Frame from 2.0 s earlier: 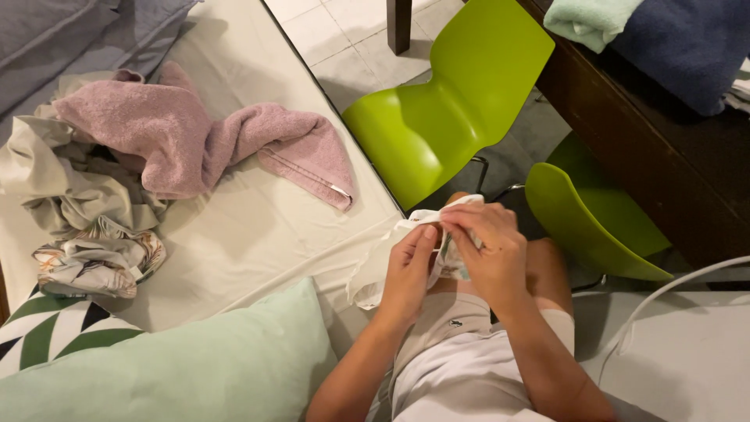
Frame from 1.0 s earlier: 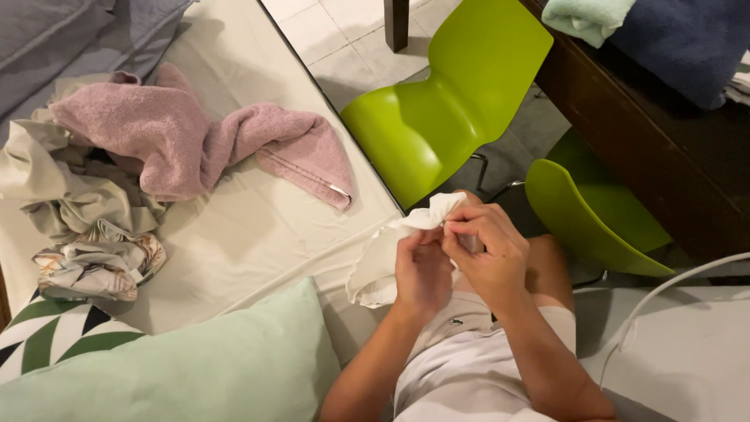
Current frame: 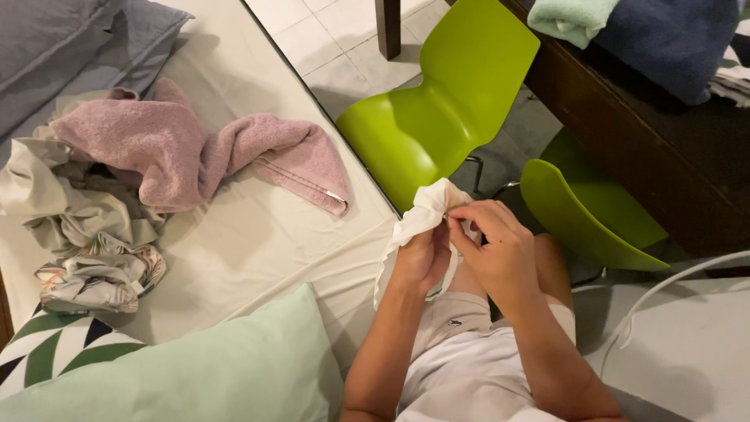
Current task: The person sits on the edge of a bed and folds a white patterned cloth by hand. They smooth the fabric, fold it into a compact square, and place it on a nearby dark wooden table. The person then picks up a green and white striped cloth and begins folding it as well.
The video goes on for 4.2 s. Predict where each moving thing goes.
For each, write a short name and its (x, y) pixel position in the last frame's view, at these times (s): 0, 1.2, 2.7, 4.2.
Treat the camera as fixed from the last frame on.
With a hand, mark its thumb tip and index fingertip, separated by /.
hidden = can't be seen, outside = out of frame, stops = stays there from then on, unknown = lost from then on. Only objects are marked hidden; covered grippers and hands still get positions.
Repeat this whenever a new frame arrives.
white feather-print cloth: (422, 217) (390, 228) (386, 251) (373, 263)
left hand: (431, 204)/(460, 198) (415, 227)/(418, 215) (380, 224)/(376, 223) (324, 216)/(320, 218)
right hand: (450, 218)/(451, 215) (426, 223)/(421, 224) (411, 238)/(417, 253) (382, 206)/(362, 198)

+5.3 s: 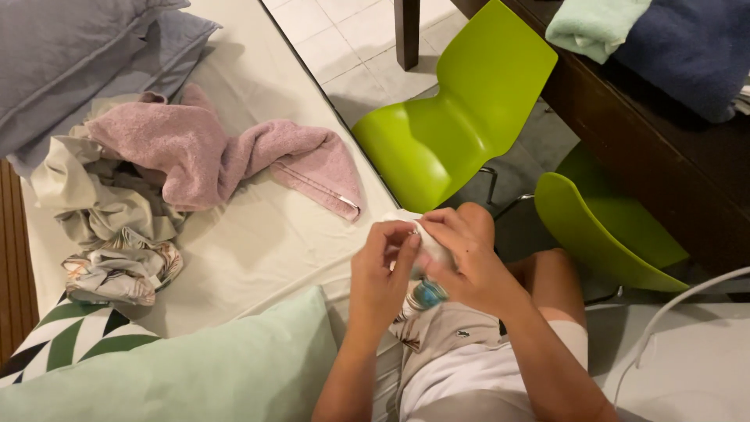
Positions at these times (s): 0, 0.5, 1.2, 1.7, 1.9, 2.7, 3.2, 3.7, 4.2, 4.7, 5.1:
white feather-print cloth: (417, 264) (417, 282) (410, 280) (408, 279) (406, 282) (408, 276) (409, 274) (414, 275) (416, 283) stops
left hand: (418, 237)/(412, 225) (418, 238)/(412, 236) (403, 230)/(407, 231) (406, 241)/(406, 238) (406, 241)/(402, 241) (408, 244)/(401, 247) (417, 255)/(410, 258) (404, 241)/(399, 244) (418, 256)/(419, 238) (406, 245)/(408, 222) (414, 241)/(405, 225)
right hand: (423, 263)/(417, 232) (428, 245)/(407, 219) (414, 255)/(424, 251) (412, 257)/(420, 253) (408, 259)/(418, 258) (410, 269)/(449, 281) (415, 271)/(455, 293) (423, 260)/(435, 239) (417, 247)/(418, 236) (424, 254)/(418, 246) (419, 260)/(419, 253)

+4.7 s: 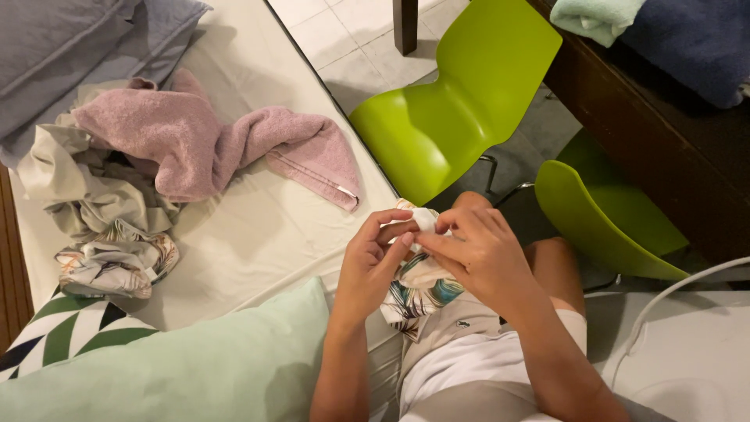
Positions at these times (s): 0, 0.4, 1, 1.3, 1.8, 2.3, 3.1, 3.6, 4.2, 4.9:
white feather-print cloth: (417, 277) (417, 277) (411, 269) (415, 271) (411, 274) (411, 271) (413, 273) (415, 272) (415, 269) (331, 290)
left hand: (407, 237)/(408, 215) (415, 234)/(406, 217) (403, 225)/(386, 224) (413, 241)/(413, 226) (415, 244)/(414, 238) (405, 239)/(407, 235) (409, 234)/(411, 237) (419, 250)/(412, 259) (405, 252)/(391, 272) (334, 353)/(329, 322)
right hand: (425, 247)/(419, 240) (420, 253)/(420, 246) (423, 253)/(425, 252) (430, 249)/(425, 245) (416, 259)/(421, 234) (423, 254)/(424, 241) (418, 256)/(428, 248) (421, 262)/(437, 269) (422, 271)/(438, 273) (364, 328)/(343, 305)

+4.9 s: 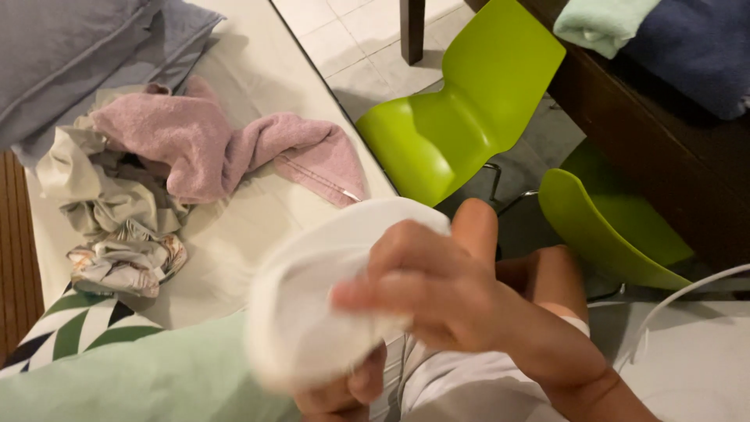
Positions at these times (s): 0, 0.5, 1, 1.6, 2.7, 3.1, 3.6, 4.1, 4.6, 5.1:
white feather-print cloth: (334, 287) (368, 228) (410, 232) (424, 214) (288, 150) (307, 212) (313, 220) (321, 215) (317, 215) (321, 220)
left hand: (336, 352)/(332, 322) (400, 232)/(396, 238) (430, 250)/(404, 216) (327, 215)/(329, 201) (95, 125)/(73, 122) (179, 295)/(184, 280) (220, 221)/(213, 213) (254, 221)/(233, 224) (240, 237)/(240, 247) (259, 245)/(239, 249)
right hand: (366, 317)/(345, 295) (424, 220)/(407, 198) (443, 216)/(441, 204) (497, 128)/(494, 130) (460, 44)/(460, 48) (438, 205)/(426, 189) (390, 169)/(390, 163) (384, 188)/(398, 177) (389, 175)/(386, 178) (395, 182)/(403, 189)

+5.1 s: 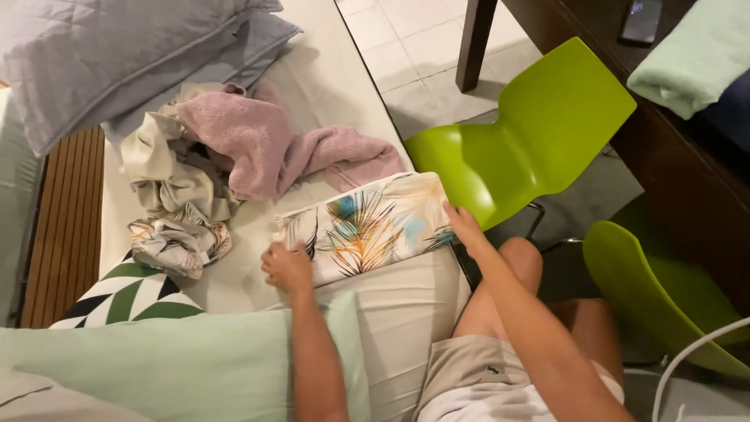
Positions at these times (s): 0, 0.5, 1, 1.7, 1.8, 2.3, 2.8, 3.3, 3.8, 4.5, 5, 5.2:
white feather-print cloth: (363, 227) (360, 236) (347, 238) (335, 240) (334, 241) (332, 238) (330, 237) (325, 236) (327, 237) (345, 229) (363, 226) (363, 227)
left hand: (300, 243)/(282, 244) (398, 238)/(378, 215) (374, 225)/(371, 208) (346, 208)/(339, 202) (342, 207)/(337, 199) (334, 205)/(322, 192) (388, 211)/(375, 188) (388, 209)/(369, 186) (397, 234)/(368, 206) (382, 225)/(370, 193) (341, 242)/(336, 222) (343, 236)/(339, 234)
right hand: (443, 201)/(448, 208) (431, 231)/(436, 239) (409, 231)/(412, 206) (380, 272)/(359, 252) (380, 274)/(359, 251) (385, 268)/(370, 241) (384, 261)/(377, 243) (386, 270)/(380, 245) (405, 269)/(400, 253) (402, 269)/(401, 250) (392, 280)/(394, 241) (397, 275)/(387, 247)

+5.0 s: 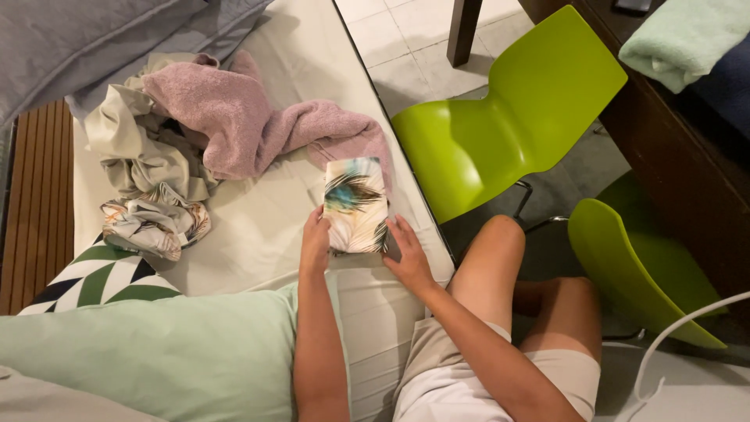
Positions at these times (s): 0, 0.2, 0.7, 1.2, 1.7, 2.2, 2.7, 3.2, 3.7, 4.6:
white feather-print cloth: (355, 205) (355, 207) (356, 205) (367, 204) (437, 202) (517, 203) outside outside outside outside
left hand: (332, 221)/(327, 201) (334, 215)/(330, 214) (348, 213)/(329, 225) (354, 215)/(357, 215) (427, 221)/(420, 198) (487, 234)/(478, 218) (616, 249)/(609, 232) (623, 254)/(614, 245) (639, 247)/(625, 243) (673, 180)/(670, 184)
right hand: (383, 260)/(386, 221) (388, 256)/(378, 227) (392, 252)/(380, 226) (402, 238)/(403, 222) (466, 206)/(455, 191) (544, 195)/(526, 183) outside outside outside outside

